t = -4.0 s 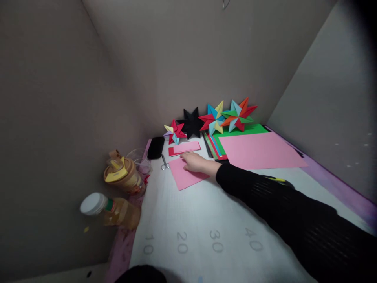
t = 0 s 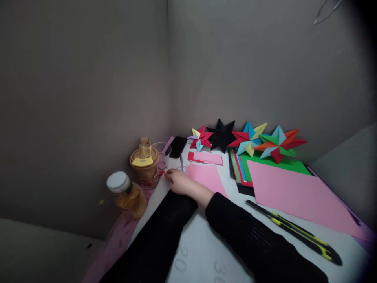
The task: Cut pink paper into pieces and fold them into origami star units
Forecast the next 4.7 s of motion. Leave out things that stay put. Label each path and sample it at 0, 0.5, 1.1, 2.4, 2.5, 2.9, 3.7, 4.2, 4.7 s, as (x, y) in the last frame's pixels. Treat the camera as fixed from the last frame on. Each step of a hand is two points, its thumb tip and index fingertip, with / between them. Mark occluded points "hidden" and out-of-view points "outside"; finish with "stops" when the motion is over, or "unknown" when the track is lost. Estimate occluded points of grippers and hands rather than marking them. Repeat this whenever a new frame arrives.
pink paper square: hidden hidden (205, 172) (226, 215) (226, 219) (228, 228) (231, 228) (225, 237) (230, 222)
right hand: (171, 185)/(162, 180) (171, 186)/(159, 178) (207, 164)/(197, 156) (246, 237)/(228, 222) (245, 239)/(228, 227) (252, 246)/(237, 243) (265, 228)/(249, 227) (244, 226)/(243, 194) (254, 216)/(241, 210)

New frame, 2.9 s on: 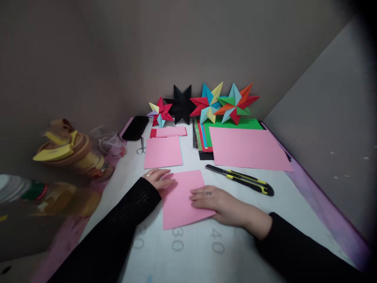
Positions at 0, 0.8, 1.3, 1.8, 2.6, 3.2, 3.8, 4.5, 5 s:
pink paper square: (185, 198) (185, 198) (182, 207) (185, 192) (179, 198) (182, 186) stops
left hand: (169, 189)/(173, 181) (172, 195)/(170, 178) (167, 189)/(170, 177) (167, 181)/(169, 182) (168, 194)/(177, 192) (166, 190)/(172, 182) (168, 188)/(173, 185) (170, 190)/(173, 187) (170, 190)/(172, 188)
right hand: (204, 208)/(190, 209) (209, 190)/(201, 192) (200, 191)/(200, 163) (207, 181)/(195, 178) (192, 214)/(179, 198) (192, 196)/(182, 186) stops

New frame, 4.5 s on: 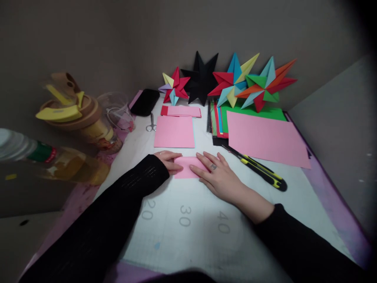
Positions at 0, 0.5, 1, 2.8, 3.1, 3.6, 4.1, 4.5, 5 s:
pink paper square: (191, 167) (191, 167) (191, 168) (196, 165) stops
left hand: (179, 170)/(182, 168) (180, 170)/(182, 169) (179, 170)/(181, 169) (180, 170)/(189, 170) (178, 169)/(195, 172) (193, 176)/(209, 175) (191, 176)/(203, 173) (192, 177)/(203, 175) (200, 178)/(199, 169)
right hand: (201, 177)/(191, 167) (201, 177)/(191, 167) (200, 178)/(191, 168) (223, 179)/(210, 175) (228, 173)/(216, 174) (224, 174)/(217, 174) stops

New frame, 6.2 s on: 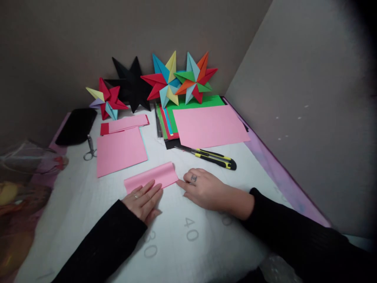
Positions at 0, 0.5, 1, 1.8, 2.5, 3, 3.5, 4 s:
pink paper square: (151, 178) (151, 178) (151, 182) (151, 186) stops
left hand: (161, 210)/(163, 191) (163, 206)/(165, 190) (175, 212)/(172, 189) (132, 196)/(122, 190) (128, 197)/(115, 196) (129, 198)/(114, 198) stops
right hand: (185, 194)/(178, 184) (186, 192)/(183, 189) (184, 194)/(174, 184) (182, 195)/(173, 188) (182, 195)/(173, 186) (182, 196)/(173, 187) stops

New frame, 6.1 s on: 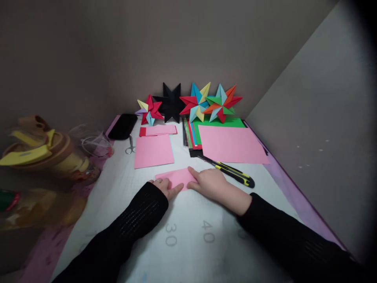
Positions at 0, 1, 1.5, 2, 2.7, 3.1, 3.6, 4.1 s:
left hand: (169, 191)/(182, 184) (178, 190)/(181, 184) (173, 192)/(177, 183) (172, 190)/(172, 173) (166, 192)/(158, 173) (171, 195)/(177, 178) (166, 184)/(163, 171) (161, 184)/(167, 185)
right hand: (186, 185)/(189, 168) (164, 185)/(151, 181) (190, 178)/(179, 168) (183, 184)/(171, 177) (194, 182)/(187, 171) (185, 187)/(179, 171) (187, 181)/(184, 167) (201, 174)/(191, 173)

